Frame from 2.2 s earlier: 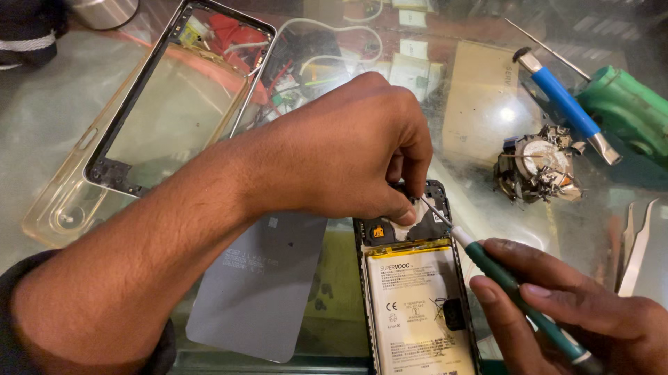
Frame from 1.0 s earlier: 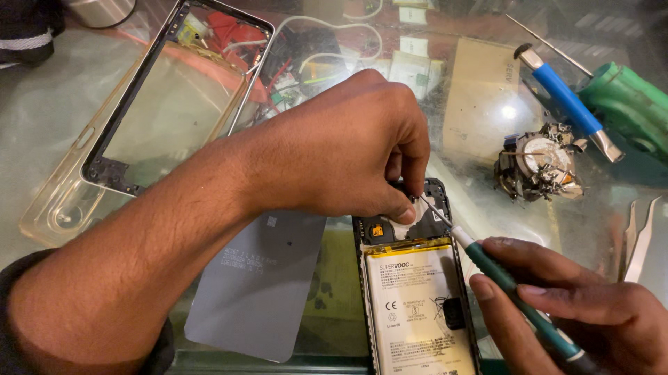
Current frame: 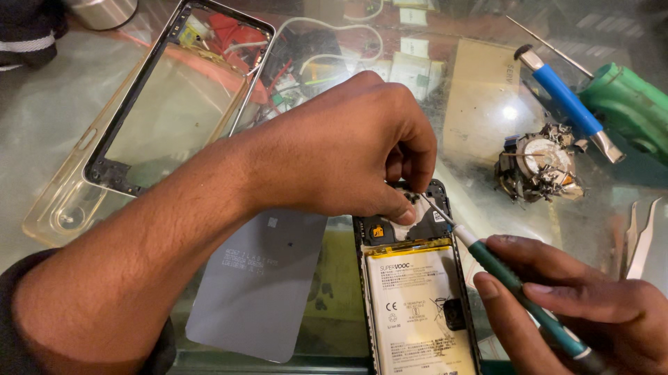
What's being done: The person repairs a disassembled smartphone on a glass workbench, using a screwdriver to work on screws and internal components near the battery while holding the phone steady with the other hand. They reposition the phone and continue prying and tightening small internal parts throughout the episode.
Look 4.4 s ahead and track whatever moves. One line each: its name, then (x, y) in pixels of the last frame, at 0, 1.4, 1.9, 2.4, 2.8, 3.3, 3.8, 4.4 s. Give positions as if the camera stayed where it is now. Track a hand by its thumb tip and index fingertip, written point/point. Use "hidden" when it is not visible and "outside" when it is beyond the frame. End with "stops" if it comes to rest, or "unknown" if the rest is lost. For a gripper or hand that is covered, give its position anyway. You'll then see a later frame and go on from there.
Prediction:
left hand: (409, 222)/(410, 193) (402, 221)/(404, 190) (407, 222)/(407, 185) (407, 223)/(410, 184) (405, 222)/(405, 186) (407, 221)/(404, 191) (410, 223)/(407, 185) (407, 222)/(403, 180)
right hand: (486, 283)/(482, 242) (477, 277)/(544, 275) (478, 280)/(549, 278) (478, 274)/(553, 271) (475, 277)/(546, 275) (472, 276)/(542, 274) (473, 275)/(539, 274) (489, 285)/(527, 285)

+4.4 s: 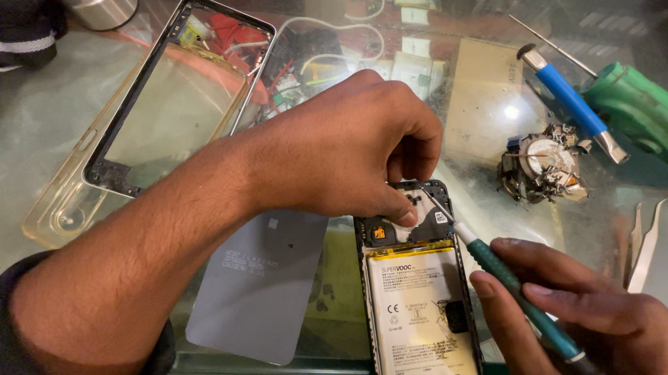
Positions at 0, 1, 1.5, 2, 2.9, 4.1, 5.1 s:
green precision screwdriver: (502, 275) (613, 221) (618, 51) outside (665, 121) (633, 98) (602, 121)
opened smartphone with exposed battery: (419, 296) (417, 296) (414, 298) (399, 297) (398, 297) (406, 297) (408, 297)
left hand: (408, 223)/(405, 181) (405, 223)/(414, 181) (399, 223)/(407, 183) (388, 222)/(397, 183) (388, 225)/(393, 183) (385, 217)/(397, 212) (390, 216)/(398, 213)
right hand: (491, 286)/(529, 286) (636, 245)/(641, 227) (629, 54)/(627, 44) outside/(660, 90) (656, 141)/(654, 92) outside/(660, 92) (631, 113)/(615, 104)

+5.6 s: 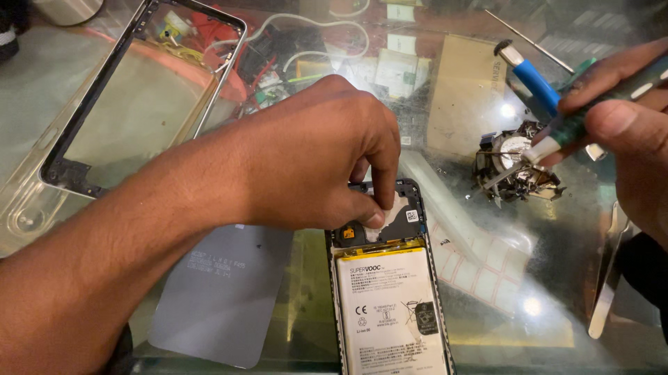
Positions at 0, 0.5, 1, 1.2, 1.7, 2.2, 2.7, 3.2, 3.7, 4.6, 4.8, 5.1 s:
green precision screwdriver: (576, 128) (561, 138) (549, 153) (548, 155) (541, 159) (537, 157) (532, 160) (529, 167) (528, 171) (529, 177) stops
tiny screw: hidden (459, 205) (450, 220) (448, 223) (444, 227) (433, 237) (429, 236) (428, 234) (428, 232) hidden hidden hidden
left hand: (371, 218)/(382, 211) (369, 213)/(383, 210) (375, 230)/(412, 220) (374, 236)/(411, 222) (369, 244)/(402, 228) (360, 275)/(383, 230) (367, 279)/(387, 236) (367, 274)/(390, 238) (368, 276)/(394, 235) (367, 269)/(371, 245) (348, 262)/(350, 260) (354, 268)/(361, 263)
right hand: (599, 117)/(588, 105) (582, 129)/(566, 111) (566, 143)/(554, 122) (563, 144)/(550, 125) (560, 150)/(552, 120) (538, 170)/(528, 144) (533, 170)/(521, 143) (524, 179)/(514, 156) (518, 183)/(512, 163) (520, 187)/(523, 163) (517, 185)/(524, 140) (522, 189)/(544, 131)

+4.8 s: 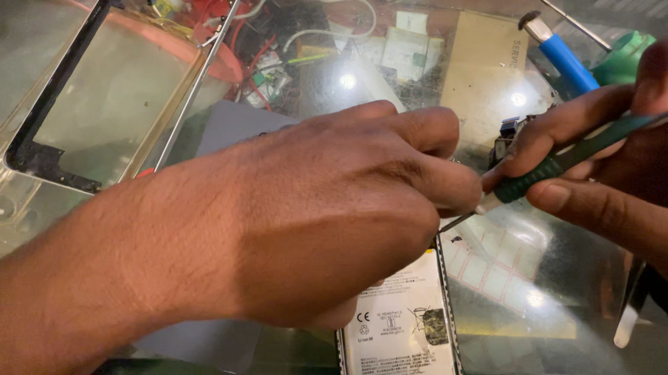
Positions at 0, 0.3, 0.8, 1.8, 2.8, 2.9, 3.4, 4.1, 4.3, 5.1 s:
green precision screwdriver: (549, 170) (546, 170) (546, 168) (557, 161) (555, 158) (554, 159) (550, 169) (548, 182) (544, 204) (535, 208)
left hand: (350, 258)/(352, 256) (356, 265)/(363, 260) (353, 268)/(362, 262) (346, 273)/(358, 262) (356, 284)/(394, 257) (358, 283)/(393, 259) (367, 280)/(385, 264) (363, 276)/(367, 260) (368, 278)/(372, 257) (364, 268)/(378, 252)
right hand: (535, 177)/(547, 127) (540, 182)/(570, 118) (535, 180)/(556, 120) (568, 171)/(562, 136) (541, 178)/(542, 135) (538, 182)/(538, 140) (526, 191)/(538, 129) (515, 213)/(554, 124) (484, 228)/(495, 183) (474, 236)/(495, 174)

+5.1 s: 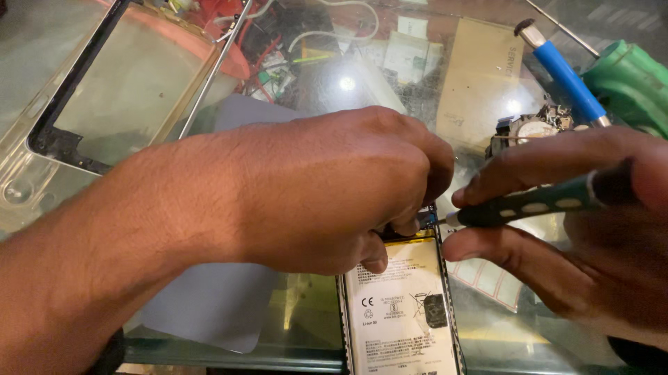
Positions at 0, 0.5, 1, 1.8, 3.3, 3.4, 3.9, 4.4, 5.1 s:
green precision screwdriver: (527, 203) (518, 164) (510, 179) (505, 190) (512, 165) (507, 182) (509, 173) (526, 159) (590, 123)
left hand: (364, 260)/(378, 245) (371, 263)/(410, 224) (363, 257)/(402, 216) (366, 260)/(396, 223) (369, 254)/(396, 213) (366, 252)/(391, 202) (367, 254)/(395, 209) (371, 257)/(400, 214) (348, 187)/(413, 211)
right hand: (469, 230)/(490, 170) (502, 217)/(507, 147) (465, 213)/(510, 108) (456, 224)/(509, 153) (466, 220)/(518, 115) (474, 218)/(513, 129) (473, 214)/(515, 147) (435, 198)/(497, 119) (486, 162)/(541, 117)

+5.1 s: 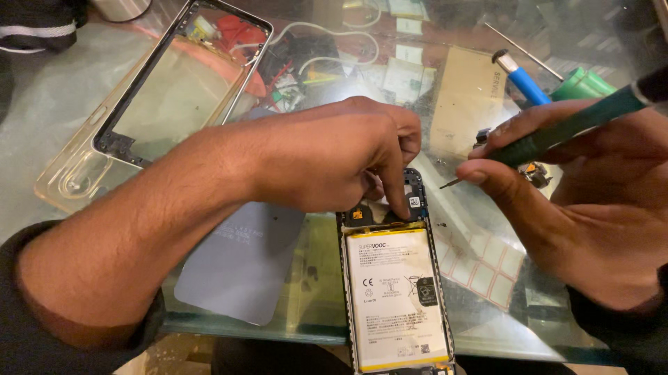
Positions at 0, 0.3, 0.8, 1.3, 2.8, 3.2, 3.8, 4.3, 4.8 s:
green precision screwdriver: (553, 134) (555, 134) (552, 140) (587, 123) (512, 272) (514, 267) (512, 275) (520, 299) (526, 284)
opened smartphone with exposed battery: (392, 277) (393, 277) (399, 277) (403, 275) (397, 283) (398, 282) (401, 283) stops
left hand: (351, 191)/(409, 213) (368, 195)/(393, 188) (363, 209)/(394, 192) (363, 211)/(388, 190) (350, 226)/(383, 192) (352, 227)/(386, 192) (348, 227)/(388, 192) (343, 215)/(382, 201) (349, 213)/(411, 196)
right hand: (471, 167)/(514, 129) (476, 159)/(508, 136) (494, 153)/(525, 120) (551, 148)/(563, 146) (500, 272)/(525, 251) (497, 262)/(521, 245) (500, 274)/(525, 252) (508, 303)/(532, 276) (516, 288)/(530, 262)

